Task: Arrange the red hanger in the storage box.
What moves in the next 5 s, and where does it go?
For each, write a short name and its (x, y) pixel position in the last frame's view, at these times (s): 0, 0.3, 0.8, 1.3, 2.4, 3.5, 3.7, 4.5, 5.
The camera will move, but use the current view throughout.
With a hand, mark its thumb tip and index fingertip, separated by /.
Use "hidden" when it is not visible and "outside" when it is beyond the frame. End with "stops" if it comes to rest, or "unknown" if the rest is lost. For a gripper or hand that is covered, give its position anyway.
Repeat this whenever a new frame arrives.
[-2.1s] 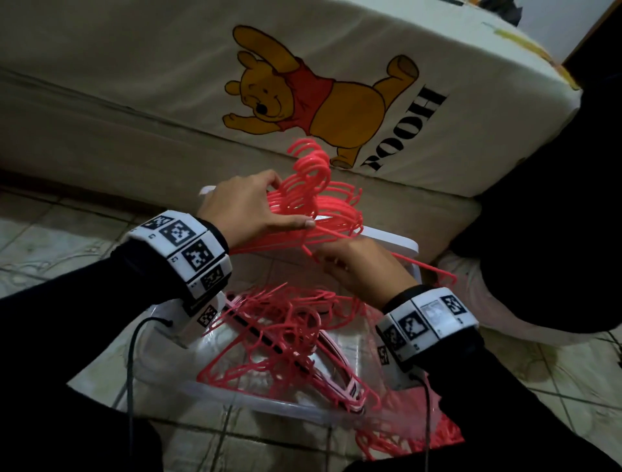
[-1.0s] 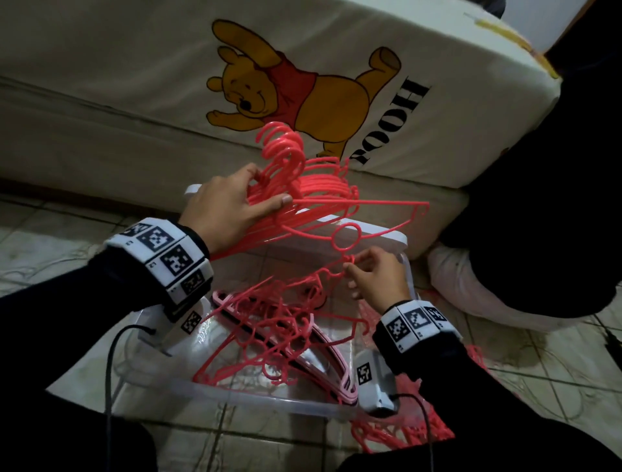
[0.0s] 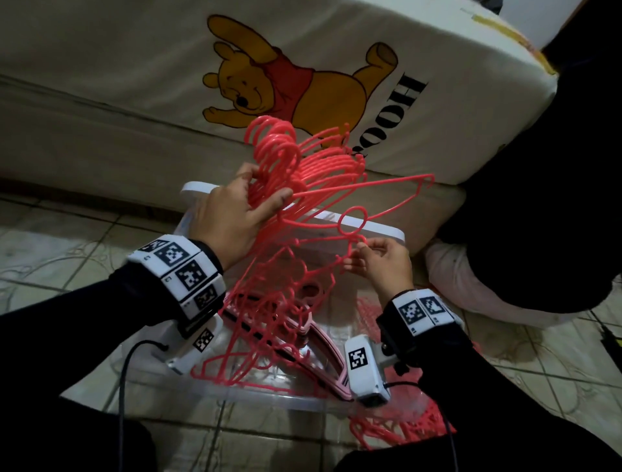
stack of red hangers: (290, 187) (298, 219) (277, 203) (276, 192) (251, 159) (307, 232) (312, 225) (273, 200) (278, 195)
red plastic hanger: (350, 204) (356, 209) (343, 215) (336, 211) (351, 213) hidden hidden hidden hidden
left hand: (290, 187)/(267, 179) (297, 212)/(282, 209) (273, 188)/(261, 194) (274, 174)/(259, 175) (249, 135)/(232, 149) (316, 231)/(300, 212) (286, 254)/(288, 212) (237, 196)/(233, 185) (264, 214)/(237, 192)
right hand: (358, 246)/(358, 248) (357, 251)/(357, 241) (342, 268)/(347, 263) (354, 259)/(375, 273) (372, 225)/(373, 223) (327, 231)/(321, 220) (335, 230)/(327, 218) (288, 274)/(291, 270) (254, 293)/(255, 275)

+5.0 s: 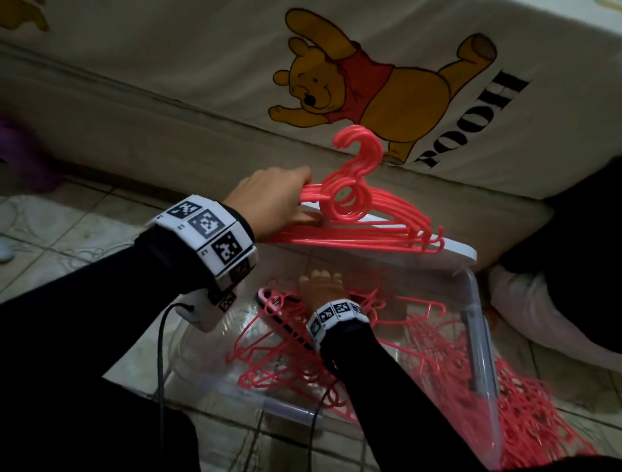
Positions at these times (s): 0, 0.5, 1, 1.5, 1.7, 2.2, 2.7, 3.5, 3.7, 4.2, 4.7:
stack of red hangers: (345, 202) (349, 186) (372, 204) (375, 213) (366, 208) (362, 206) (359, 202) (355, 187) (357, 188) (357, 195) (359, 203)
red plastic hanger: (316, 297) (346, 297) (376, 237) (377, 227) hidden hidden hidden hidden hidden hidden hidden
red plastic hanger: hidden hidden hidden hidden hidden (337, 324) (351, 325) (361, 326) (363, 320) (379, 320) (406, 307)
left hand: (329, 223)/(302, 197) (346, 186)/(315, 188) (377, 216)/(335, 208) (376, 226)/(340, 215) (370, 218)/(331, 209) (360, 209)/(325, 204) (357, 204)/(321, 200) (349, 192)/(318, 184) (351, 194)/(318, 186) (353, 201)/(319, 190) (359, 206)/(324, 194)
right hand: (303, 298)/(304, 279) (368, 276)/(361, 273) (447, 247)/(441, 241) (449, 231)/(446, 225) (422, 248)/(437, 247) (347, 338)/(341, 335) (380, 329)/(372, 329) (392, 329)/(362, 323) (381, 317)/(367, 306) (367, 295)/(369, 296) (362, 284)/(400, 293)

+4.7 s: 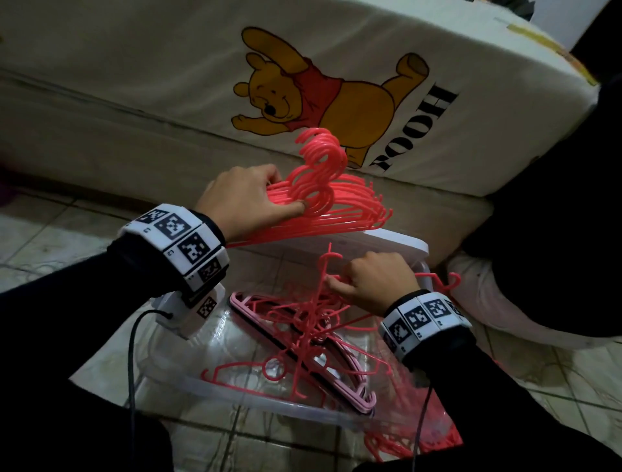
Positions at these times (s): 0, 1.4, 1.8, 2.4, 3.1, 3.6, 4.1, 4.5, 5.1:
stack of red hangers: (313, 202) (321, 230) (327, 229) (327, 232) (331, 233) (324, 234) (321, 224) (315, 231) (311, 167)
red plastic hanger: (364, 297) (349, 283) (354, 286) (356, 293) (359, 287) (353, 298) (352, 311) (392, 303) (380, 269)
left hand: (311, 204)/(282, 196) (319, 246)/(292, 231) (324, 266)/(300, 234) (328, 265)/(310, 231) (330, 272)/(309, 233) (308, 259)/(299, 234) (308, 245)/(297, 218) (305, 251)/(290, 221) (312, 184)/(287, 167)
right hand: (323, 278)/(359, 285) (310, 276)/(307, 270) (316, 275)/(321, 265) (313, 276)/(326, 270) (308, 280)/(337, 279) (319, 282)/(319, 272) (322, 300)/(319, 298) (369, 277)/(370, 282) (387, 262)/(387, 271)

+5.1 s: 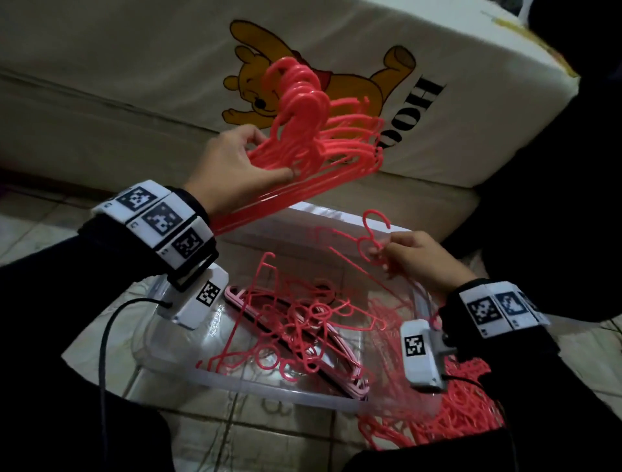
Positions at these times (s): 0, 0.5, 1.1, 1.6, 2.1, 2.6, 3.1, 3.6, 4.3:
stack of red hangers: (299, 158) (306, 172) (317, 195) (312, 188) (306, 178) (302, 171) (313, 190) (318, 195) (327, 221)
red plastic hanger: (369, 258) (328, 231) (324, 217) hidden hidden hidden hidden hidden hidden
red plastic hanger: hidden hidden hidden (316, 321) (326, 304) (347, 285) (325, 224) (327, 211) hidden
left hand: (301, 174)/(276, 158) (315, 186)/(283, 172) (327, 214)/(300, 196) (317, 201)/(288, 185) (314, 189)/(282, 177) (311, 183)/(280, 166) (315, 211)/(291, 189) (323, 203)/(300, 192) (328, 238)/(308, 218)
right hand: (377, 251)/(376, 259) (330, 219)/(327, 226) (337, 222)/(341, 227) (326, 332)/(327, 324) (341, 305)/(343, 299) (388, 272)/(374, 272) (360, 213)/(367, 212) (365, 202)/(373, 199) (364, 214)/(359, 207)

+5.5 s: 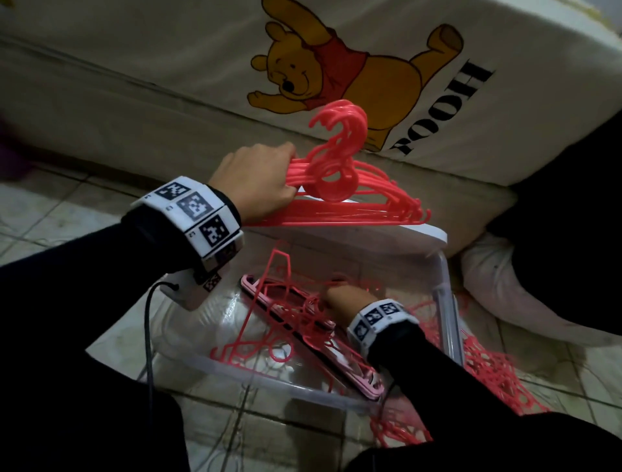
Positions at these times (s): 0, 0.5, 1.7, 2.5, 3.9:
stack of red hangers: (332, 183) (332, 186) (334, 171) (343, 197) (332, 213)
red plastic hanger: (311, 316) (299, 302) (332, 289) (359, 240) hidden
left hand: (292, 179)/(290, 168) (291, 181)/(289, 171) (298, 182)/(298, 170) (352, 232)/(308, 191) (290, 204)/(293, 194)
right hand: (322, 312)/(327, 313) (302, 308)/(299, 298) (334, 271)/(327, 270) (384, 200)/(386, 197) (371, 243)/(392, 207)

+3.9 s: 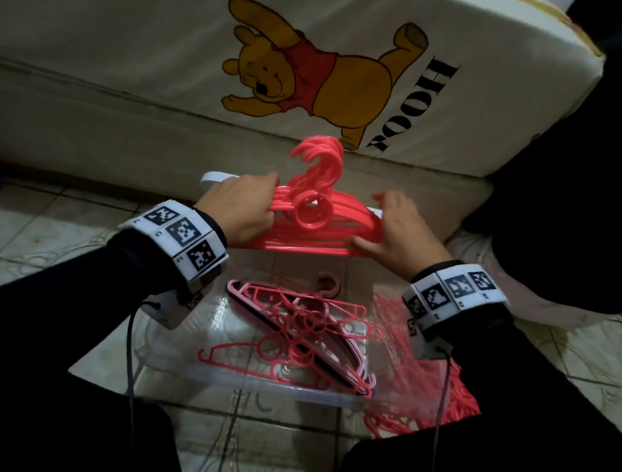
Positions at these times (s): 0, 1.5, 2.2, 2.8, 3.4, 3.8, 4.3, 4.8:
stack of red hangers: (311, 212) (313, 164) (307, 158) (296, 163) (312, 189) (311, 184) (309, 195) (318, 201)
red plastic hanger: (303, 352) (301, 317) (310, 317) (309, 235) (328, 225) (333, 226) (330, 211) (332, 208)
red plastic hanger: (270, 355) (279, 304) (270, 317) (362, 289) (332, 288) (354, 306) (346, 285) (350, 267)
red plastic hanger: (311, 313) (307, 326) (294, 307) (375, 309) (365, 308) (378, 316) (370, 305) (372, 302)
left hand: (269, 205)/(270, 196) (278, 171)/(281, 156) (277, 168)/(276, 149) (263, 170)/(260, 148) (291, 210)/(283, 186) (304, 209)/(286, 183) (321, 220)/(290, 195) (287, 211)/(283, 196)
right hand: (351, 239)/(370, 203) (306, 309)/(302, 309) (311, 280)/(307, 275) (347, 227)/(351, 225) (343, 219)/(339, 209) (350, 218)/(344, 206) (350, 206)/(353, 199) (391, 177)/(391, 180)

